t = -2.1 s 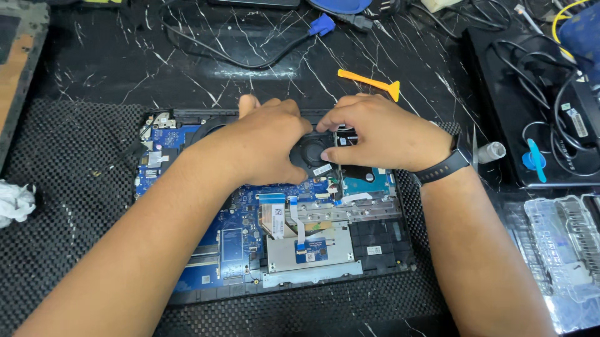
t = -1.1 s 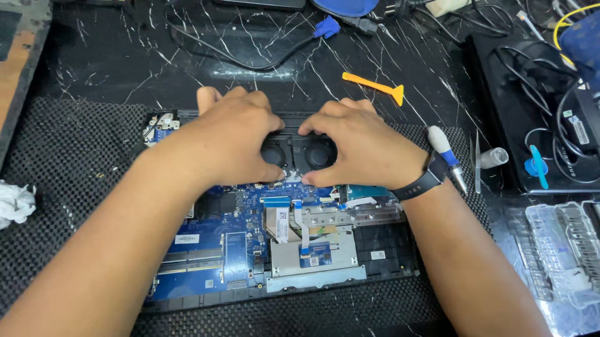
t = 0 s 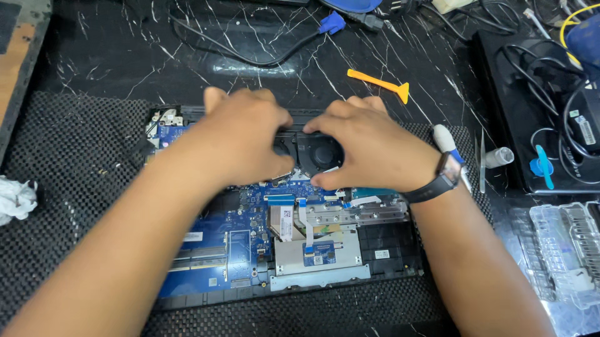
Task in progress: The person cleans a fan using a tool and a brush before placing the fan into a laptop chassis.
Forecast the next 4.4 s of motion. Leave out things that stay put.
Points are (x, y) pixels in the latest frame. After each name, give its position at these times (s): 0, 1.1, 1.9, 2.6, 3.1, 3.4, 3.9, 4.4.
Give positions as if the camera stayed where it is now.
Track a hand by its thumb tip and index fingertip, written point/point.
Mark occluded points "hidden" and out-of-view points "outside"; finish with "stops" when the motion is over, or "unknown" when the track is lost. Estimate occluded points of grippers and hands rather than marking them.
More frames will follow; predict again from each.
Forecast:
left hand: (292, 165)/(288, 131) (295, 181)/(287, 133) (296, 180)/(287, 151) (292, 177)/(302, 120) (285, 164)/(296, 124) (296, 178)/(293, 149) (297, 175)/(293, 137) (270, 157)/(276, 125)
right hand: (318, 186)/(306, 134) (320, 181)/(314, 132) (317, 185)/(304, 140) (320, 185)/(309, 140) (318, 185)/(308, 141) (319, 186)/(308, 138) (319, 180)/(309, 136) (362, 128)/(345, 114)

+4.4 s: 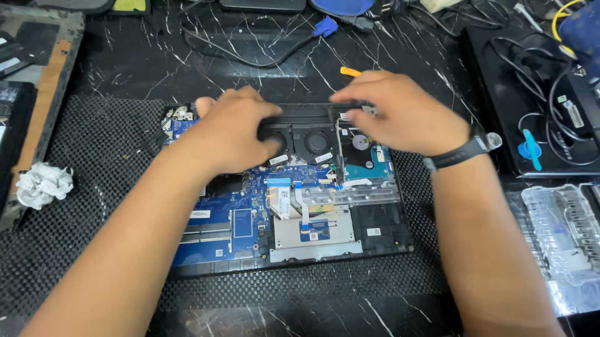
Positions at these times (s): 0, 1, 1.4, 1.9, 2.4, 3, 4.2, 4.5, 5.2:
black dual laptop cooling fan: (296, 142) (300, 144) (304, 141) (305, 142) stops
left hand: (268, 144)/(274, 116) (277, 151)/(291, 129) (296, 152)/(290, 130) (292, 148)/(287, 134) (289, 149)/(287, 135) (294, 145)/(287, 144) (296, 146)/(287, 146) (296, 146)/(287, 148) (291, 143)/(288, 145)
right hand: (351, 115)/(335, 103) (352, 130)/(334, 118) (343, 139)/(337, 122) (343, 168)/(340, 165) (349, 172)/(346, 173) (344, 165)/(337, 162) (337, 168)/(335, 173) (337, 166)/(338, 171) (341, 162)/(345, 170)

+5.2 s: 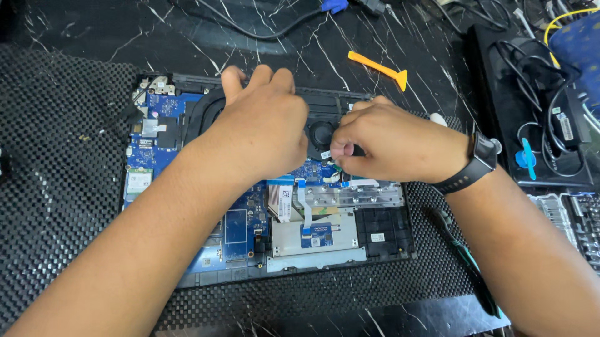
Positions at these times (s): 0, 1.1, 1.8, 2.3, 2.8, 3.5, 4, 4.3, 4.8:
black dual laptop cooling fan: (311, 134) (291, 132) stops
left hand: (290, 132)/(284, 134) (262, 131)/(290, 134) (109, 98)/(124, 77) (106, 89)/(114, 71) (108, 91)/(113, 70) stops
right hand: (344, 158)/(347, 167) (344, 156)/(345, 159) (341, 152)/(342, 159) (340, 152)/(333, 154) (340, 154)/(332, 154) (346, 152)/(338, 152) (343, 145)/(349, 150) (342, 151)/(343, 155) (345, 154)/(344, 156)

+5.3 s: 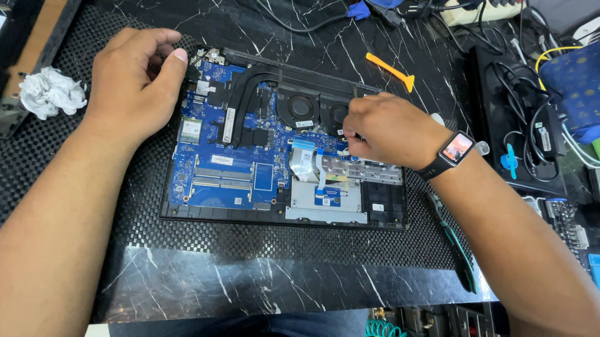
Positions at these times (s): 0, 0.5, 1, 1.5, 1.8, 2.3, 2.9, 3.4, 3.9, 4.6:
right hand: (356, 138)/(358, 141) (355, 138)/(361, 141) (319, 129)/(316, 123) (314, 132)/(312, 133) (317, 130)/(316, 135) (316, 131)/(317, 136) (317, 128)/(318, 134) (318, 129)/(321, 135) (315, 131)/(319, 134) (318, 131)/(314, 130)

